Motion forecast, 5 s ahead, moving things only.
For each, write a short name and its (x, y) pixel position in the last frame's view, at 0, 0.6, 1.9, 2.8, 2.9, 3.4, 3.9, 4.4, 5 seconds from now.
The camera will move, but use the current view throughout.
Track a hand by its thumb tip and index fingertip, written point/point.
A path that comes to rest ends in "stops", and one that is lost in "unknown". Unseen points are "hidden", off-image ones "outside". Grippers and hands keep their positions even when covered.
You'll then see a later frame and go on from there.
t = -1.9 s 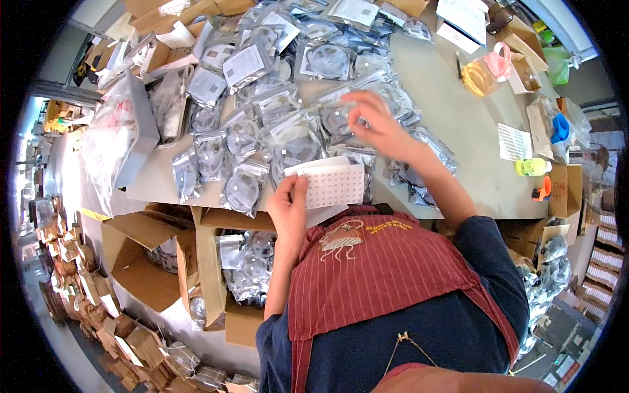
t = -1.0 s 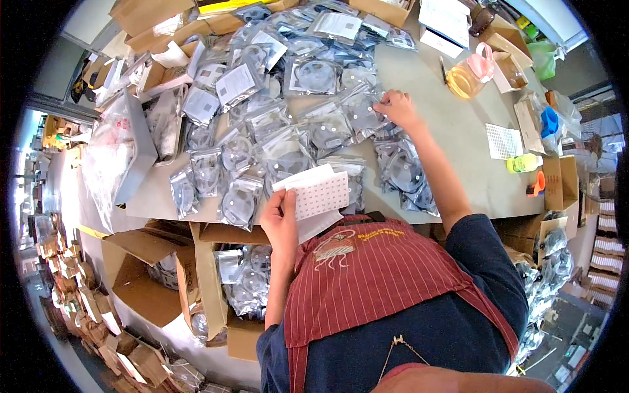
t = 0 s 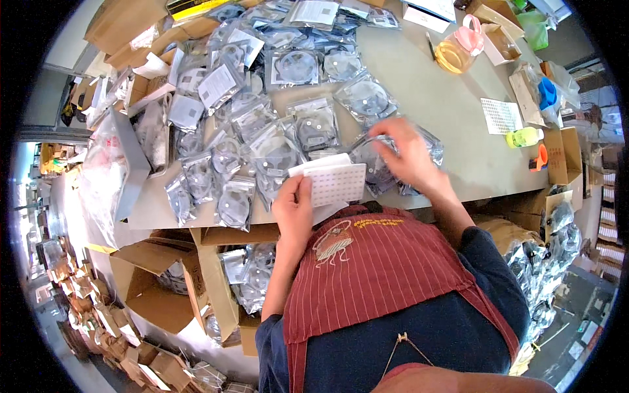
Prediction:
white sticker sheets: (332, 183) (324, 183) (250, 202) (170, 331) (179, 332) (193, 270) (199, 258) (206, 238) (227, 266)
bunch of silver bags: (421, 157) (421, 157) (421, 157) (421, 157) (421, 157) (421, 157) (421, 157) (404, 171) (371, 186)
silver bag with disc: (366, 100) (366, 100) (333, 127) hidden hidden hidden hidden hidden hidden
silver bag with disc: (314, 128) (314, 128) (309, 120) (240, 274) (248, 285) hidden hidden hidden hidden
silver bag with disc: (344, 172) (344, 172) (344, 172) (344, 172) (344, 172) (330, 198) (390, 140) (376, 155) hidden
left hand: (305, 181)/(303, 178) (294, 181)/(298, 178) (219, 221)/(227, 217) (173, 364)/(164, 351) (182, 364)/(173, 351) (180, 302)/(177, 286) (182, 285)/(181, 269) (186, 267)/(186, 250) (207, 297)/(207, 287)
right hand: (377, 147)/(377, 138) (352, 113)/(352, 108) (326, 123)/(326, 99) (260, 229)/(235, 205) (280, 197)/(258, 165) (339, 199)/(319, 167) (410, 142)/(408, 136) (408, 175)/(395, 136) (391, 188)/(381, 168)

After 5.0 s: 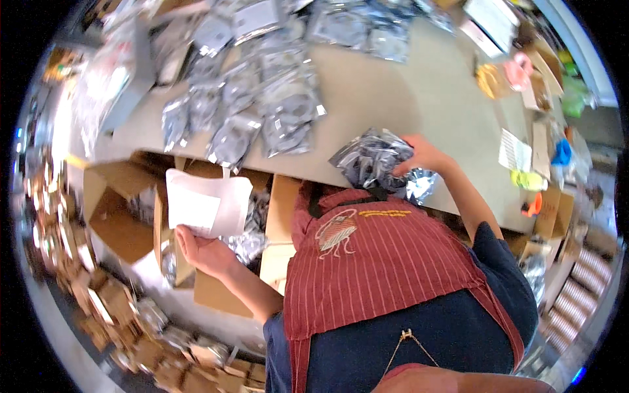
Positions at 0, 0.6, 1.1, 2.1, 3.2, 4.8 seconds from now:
white sticker sheets: (206, 203) (217, 335) (261, 327) (199, 236) (307, 144) (312, 146)
bunch of silver bags: (381, 165) (210, 241) (232, 239) (181, 240) hidden hidden
left hand: (176, 233)/(179, 221) (219, 359)/(214, 349) (258, 347)/(256, 340) (189, 257)/(191, 251) (287, 136)/(280, 125) (294, 134)/(289, 141)
right hand: (398, 174)/(392, 152) (235, 226)/(201, 200) (261, 244)/(240, 258) (237, 199)/(231, 197) (351, 116)/(350, 92) (340, 130)/(343, 122)

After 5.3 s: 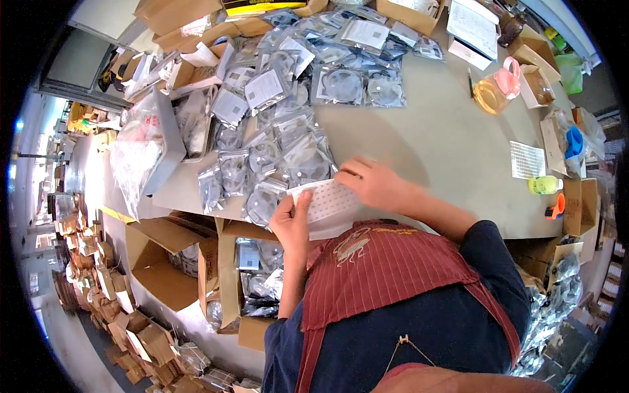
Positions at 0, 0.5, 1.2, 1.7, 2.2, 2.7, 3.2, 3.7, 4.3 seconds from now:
white sticker sheets: (327, 203) (285, 209) (260, 218) (265, 226) (264, 226) (269, 225) (280, 211) (303, 213) (298, 231)
silver bag with disc: (307, 160) (307, 160) (304, 165) (385, 166) (394, 162) stops
silver bag with disc: hidden hidden hidden (321, 158) (321, 158) (320, 156) (361, 175) stops
left hand: (306, 192)/(305, 200) (252, 199)/(260, 199) (224, 223)/(232, 218) (230, 228)/(237, 223) (230, 228)/(237, 223) (234, 227)/(242, 221) (256, 213)/(262, 213) (293, 209)/(289, 215) (280, 221)/(286, 232)
right hand: (351, 187)/(343, 180) (382, 95)/(382, 93) (316, 183)/(310, 154) (386, 172)/(385, 151) (397, 166)/(394, 157) (332, 161)/(321, 151) (372, 163)/(355, 147) (309, 195)/(306, 188) (305, 214)/(298, 210)

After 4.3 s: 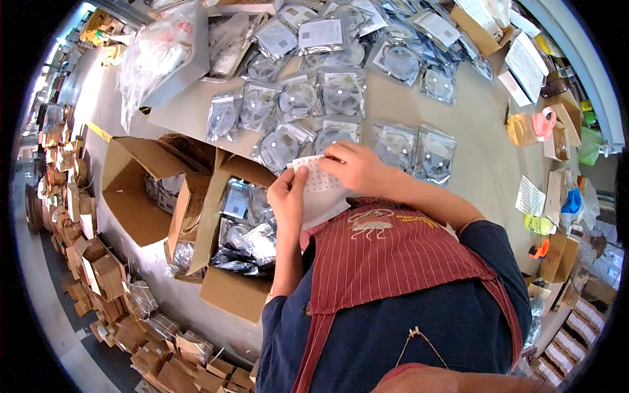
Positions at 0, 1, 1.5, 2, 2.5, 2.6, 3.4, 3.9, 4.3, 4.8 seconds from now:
white sticker sheets: (318, 187) (262, 179) (253, 175) (247, 182) (247, 190) (249, 192) (253, 193) (246, 194) (239, 193) (245, 187)
left hand: (301, 170)/(301, 184) (230, 174)/(239, 173) (225, 173)/(231, 171) (230, 179)/(234, 188) (232, 177)/(235, 180) (231, 176)/(236, 178) (232, 176)/(238, 186) (217, 185)/(225, 190) (213, 186)/(222, 193) (222, 186)/(225, 184)
right hand: (334, 171)/(328, 164) (357, 93)/(357, 87) (310, 97)/(304, 89) (282, 107)/(281, 96) (239, 169)/(235, 162) (241, 169)/(236, 162) (249, 174)/(240, 170) (260, 164)/(259, 159) (299, 150)/(305, 143) (269, 101)/(266, 97)

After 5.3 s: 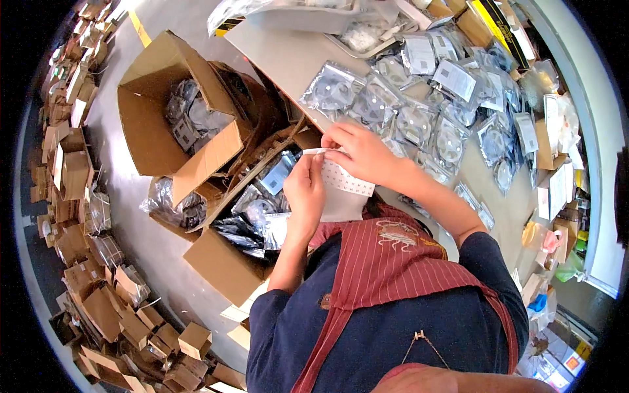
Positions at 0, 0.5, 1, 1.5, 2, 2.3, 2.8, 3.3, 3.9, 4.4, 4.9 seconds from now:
white sticker sheets: (341, 185) (342, 185) (338, 185) (336, 183) (333, 183) (305, 176) (301, 179) (305, 183) (325, 176) (290, 197) (255, 171)
silver bag with disc: (381, 159) (381, 159) (381, 159) (381, 159) (381, 159) (381, 159) (381, 159) (381, 159) (381, 159) (381, 159) (343, 176)
left hand: (318, 156)/(317, 161) (319, 158)/(320, 161) (325, 157)/(321, 158) (319, 152)/(318, 155) (308, 148)/(311, 154) (274, 154)/(281, 158) (266, 161)/(275, 166) (269, 165)/(278, 170) (290, 159)/(298, 163) (254, 191)/(263, 193) (206, 178)/(215, 174)
right hand: (329, 155)/(331, 145) (337, 156)/(334, 143) (337, 158)/(337, 150) (336, 157)/(328, 144) (330, 145)/(326, 138) (344, 89)/(347, 92) (356, 85)/(365, 82) (441, 121)/(435, 126) (424, 106)/(421, 101) (402, 75)/(408, 72) (361, 204)/(353, 178)

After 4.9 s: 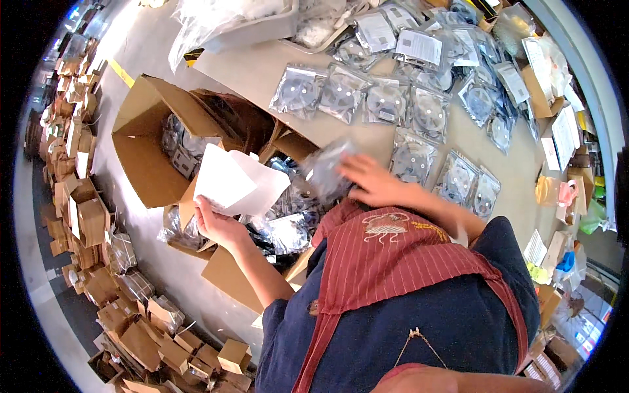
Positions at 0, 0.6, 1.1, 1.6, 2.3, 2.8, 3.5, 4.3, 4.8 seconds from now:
white sticker sheets: (239, 183) (242, 211) (231, 233) (230, 237) (246, 197) (238, 201) (227, 227) (209, 251) (249, 272)
silver bag with disc: (485, 193) (485, 193) (485, 193) (485, 193) (485, 193) (468, 190) (372, 151) hidden hidden
silver bag with disc: (456, 179) (456, 179) (456, 179) (456, 179) (456, 179) (440, 185) (362, 151) hidden hidden
silver bag with disc: (413, 159) (413, 159) (413, 159) (413, 159) (355, 185) hidden hidden hidden hidden
silver bag with disc: (328, 169) (306, 190) (306, 190) (306, 190) hidden hidden hidden hidden hidden
silver bag with disc: (385, 102) (353, 141) hidden hidden hidden hidden hidden hidden hidden
silver bag with disc: (343, 93) (343, 93) (319, 130) hidden hidden hidden hidden hidden hidden
silver bag with disc: (298, 90) (298, 90) (298, 90) (300, 106) hidden hidden hidden hidden hidden
silver bag with disc: (429, 113) (429, 113) (429, 113) (429, 113) (429, 113) (429, 113) (366, 138) (300, 168) (271, 206)
left hand: (196, 198)/(204, 193) (201, 231)/(208, 219) (198, 253)/(201, 241) (197, 261)/(199, 245) (204, 213)/(212, 196) (201, 212)/(212, 197) (193, 239)/(199, 221) (183, 276)/(184, 261) (222, 294)/(224, 281)
right hand: (352, 193)/(338, 169) (355, 176)/(349, 142) (329, 165)/(321, 134) (309, 141)/(297, 112) (352, 210)/(356, 174) (430, 194)/(454, 172) (357, 183)/(354, 152) (326, 207)/(310, 181) (308, 256)/(293, 261)

